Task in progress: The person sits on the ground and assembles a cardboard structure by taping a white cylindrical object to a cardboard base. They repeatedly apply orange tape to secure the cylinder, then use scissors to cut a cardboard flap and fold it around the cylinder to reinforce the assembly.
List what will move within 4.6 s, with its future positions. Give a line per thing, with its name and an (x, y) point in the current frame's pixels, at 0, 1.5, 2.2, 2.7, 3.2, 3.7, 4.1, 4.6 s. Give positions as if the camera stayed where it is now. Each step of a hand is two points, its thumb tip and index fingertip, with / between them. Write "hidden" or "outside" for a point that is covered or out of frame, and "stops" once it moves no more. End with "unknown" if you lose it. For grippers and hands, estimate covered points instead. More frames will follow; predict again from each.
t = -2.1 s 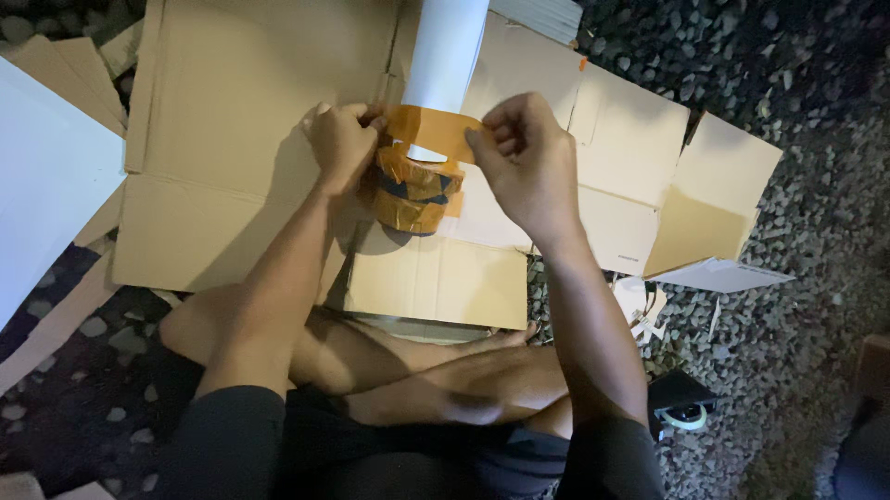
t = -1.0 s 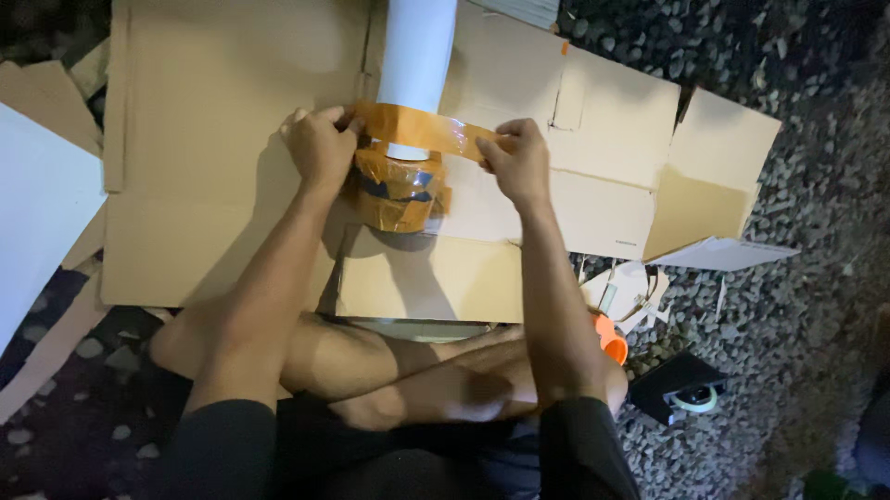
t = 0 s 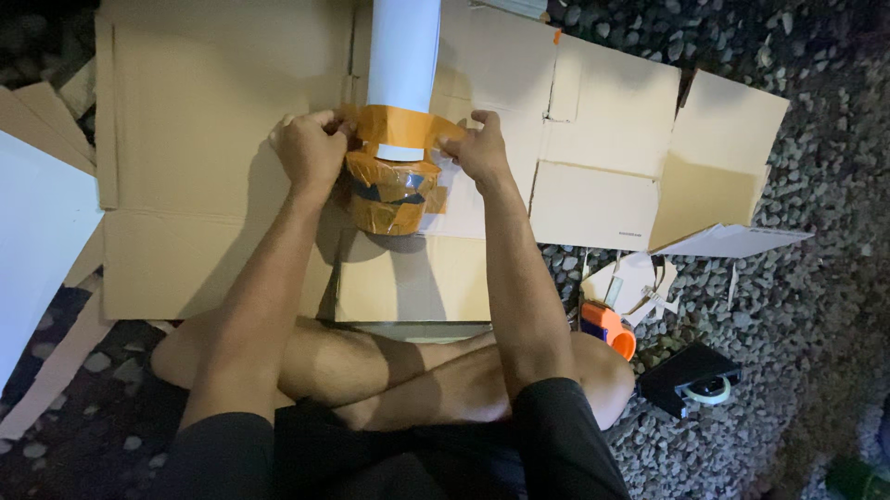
left hand: (351, 115)/(344, 111) (345, 124)/(337, 103) (324, 132)/(329, 115) (323, 136)/(325, 119) (319, 132)/(327, 113) (364, 132)/(369, 106) (356, 134)/(364, 107) (329, 126)/(334, 97)
right hand: (442, 138)/(475, 113) (434, 128)/(454, 125) (427, 167)/(442, 119) (431, 174)/(435, 123) (474, 145)/(478, 113) (447, 163)/(441, 113) (436, 162)/(433, 113) (419, 171)/(424, 118)

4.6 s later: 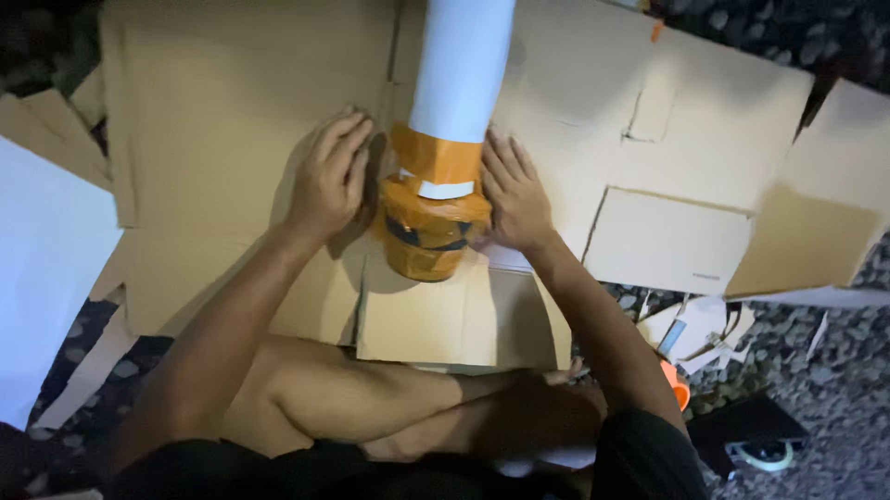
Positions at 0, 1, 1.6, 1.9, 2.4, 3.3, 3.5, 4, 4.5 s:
left hand: (360, 155)/(367, 122) (378, 186)/(391, 142) (381, 180)/(400, 141) (380, 191)/(400, 142) (382, 193)/(401, 141) (375, 180)/(393, 146) (367, 153)/(377, 132) (437, 104)/(414, 51) (486, 112)/(450, 36)
right hand: (462, 210)/(474, 148) (444, 212)/(458, 150) (448, 211)/(465, 146) (452, 205)/(470, 142) (453, 199)/(465, 144) (449, 208)/(458, 149) (494, 166)/(489, 128) (491, 78)/(481, 63) (469, 124)/(489, 85)

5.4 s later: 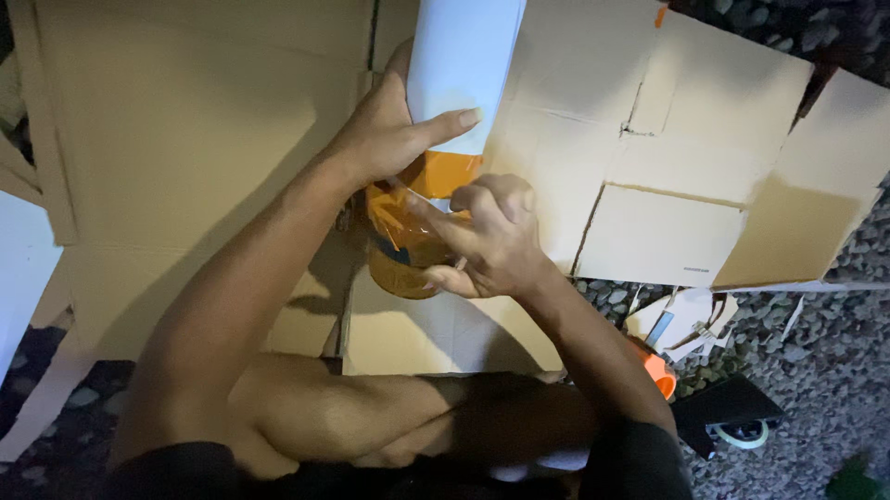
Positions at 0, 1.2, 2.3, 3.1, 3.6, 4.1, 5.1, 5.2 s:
orange tape dispenser: (655, 369) hidden (639, 369) outside outside outside (645, 344) (648, 355)
left hand: (471, 118)/(441, 34) (466, 133)/(437, 43) (543, 443)/(543, 417) outside outside outside outside outside
right hand: (420, 278)/(415, 203) (492, 274)/(513, 241) (695, 444)/(708, 454) outside outside outside (671, 423)/(697, 430) (701, 447)/(740, 459)

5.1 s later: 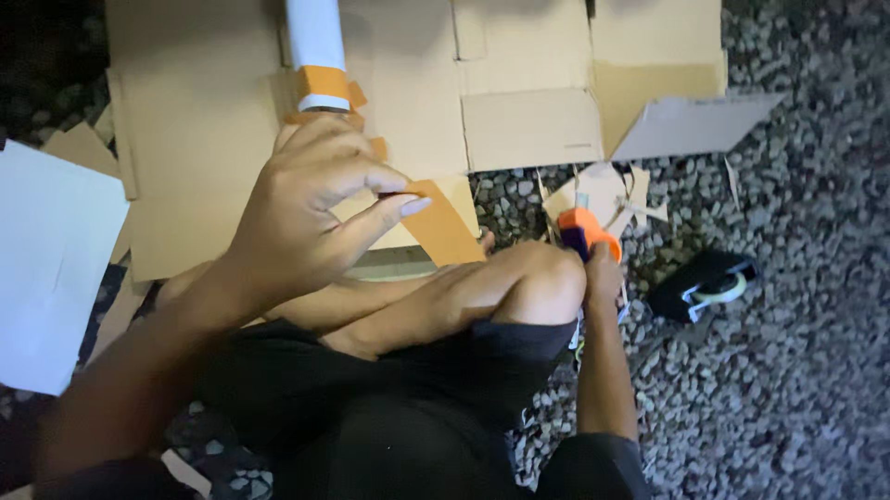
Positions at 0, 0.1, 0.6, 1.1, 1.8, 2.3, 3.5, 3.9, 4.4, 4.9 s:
short strip of orange tape: (442, 225) (411, 210) (305, 248) (332, 302) (277, 122) outside (279, 72) (282, 75) stops
left hand: (413, 208)/(402, 194) (397, 194)/(383, 182) (304, 212)/(305, 201) (360, 264)/(364, 275) (282, 201)/(292, 197) (222, 84)/(232, 80) (299, 126)/(299, 84) (300, 129)/(301, 94) stops
right hand: (572, 238)/(597, 238) (582, 230)/(611, 223) (389, 287)/(380, 293) (361, 358)/(354, 341) (342, 121)/(351, 120) (289, 45)/(288, 38) (292, 82)/(293, 70) (291, 84)/(293, 74) (294, 96)/(286, 78) (298, 113)/(281, 79)

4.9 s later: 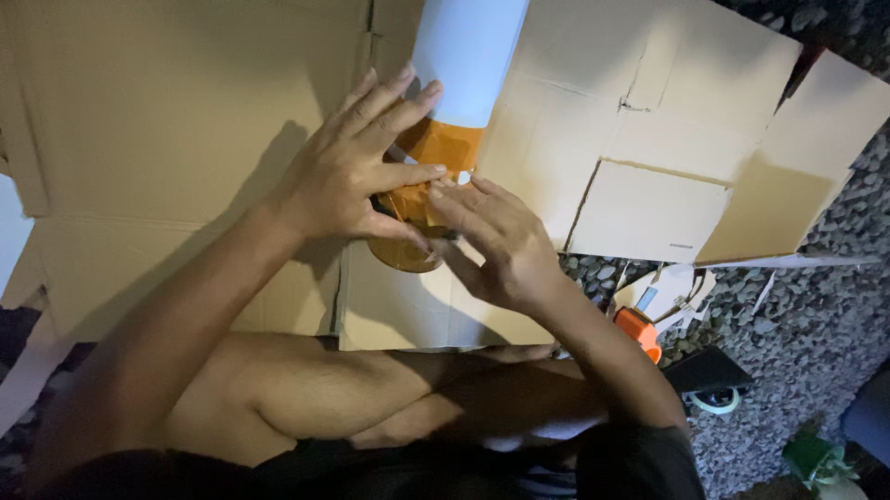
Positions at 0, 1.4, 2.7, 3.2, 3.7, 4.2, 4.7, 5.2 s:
taped plant pot with white paper sleeve: (445, 124) (446, 124) (480, 212) (490, 240) (496, 227) (460, 256) (449, 210) (445, 184)
large flattened cardboard box: (487, 121) (487, 121) (518, 170) (532, 186) (540, 182) (512, 186) (498, 168) (495, 156)
short strip of orange tape: (434, 164) (450, 183) (497, 397) stops
left hand: (419, 249)/(435, 180) (425, 257)/(424, 181) (89, 482)/(30, 437) outside outside/(275, 475) outside (407, 450)/(338, 413) (409, 373)/(381, 335)
right hand: (435, 242)/(434, 194) (455, 156)/(561, 69) (528, 385)/(577, 361) (510, 398)/(529, 370) (524, 386)/(517, 368) (511, 366)/(507, 352) (512, 354)/(514, 347) (520, 355)/(519, 348)

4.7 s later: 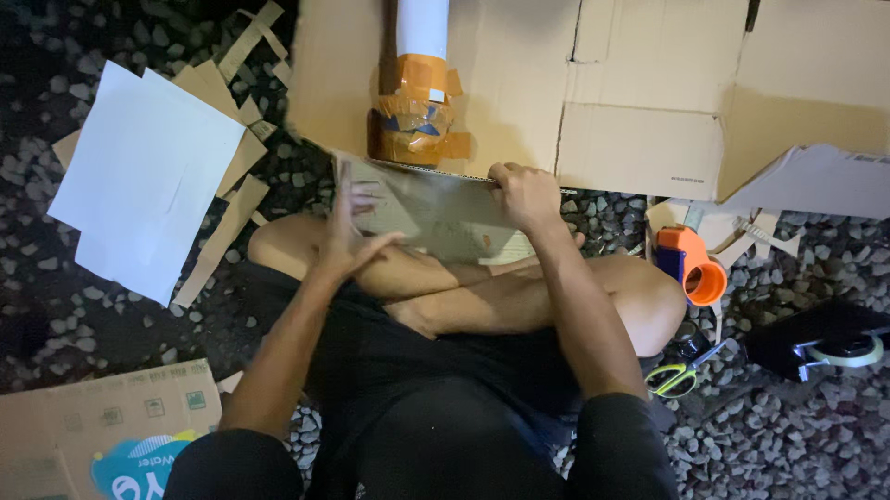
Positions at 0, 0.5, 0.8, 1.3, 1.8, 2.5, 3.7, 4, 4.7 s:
taped plant pot with white paper sleeve: (421, 58) (425, 55) (424, 58) (414, 108) (412, 110) (412, 107) (408, 107) (405, 107) (402, 98)
large flattened cardboard box: (480, 72) (483, 64) (484, 61) (470, 98) (463, 105) (461, 99) (449, 96) stops
left hand: (405, 235)/(351, 167) (403, 169)/(385, 140) (402, 182)/(386, 156) (393, 225)/(377, 199) (389, 206)/(372, 181) (389, 201)/(372, 176) (399, 197)/(368, 156) (398, 205)/(363, 158) (397, 201)/(362, 147)
right hand: (495, 186)/(496, 180) (501, 186)/(498, 177) (501, 190)/(489, 180) (494, 231)/(487, 207) (493, 198)/(487, 159) (416, 151)/(432, 144) (381, 148)/(403, 121) (383, 147)/(404, 117) (401, 160)/(412, 108)

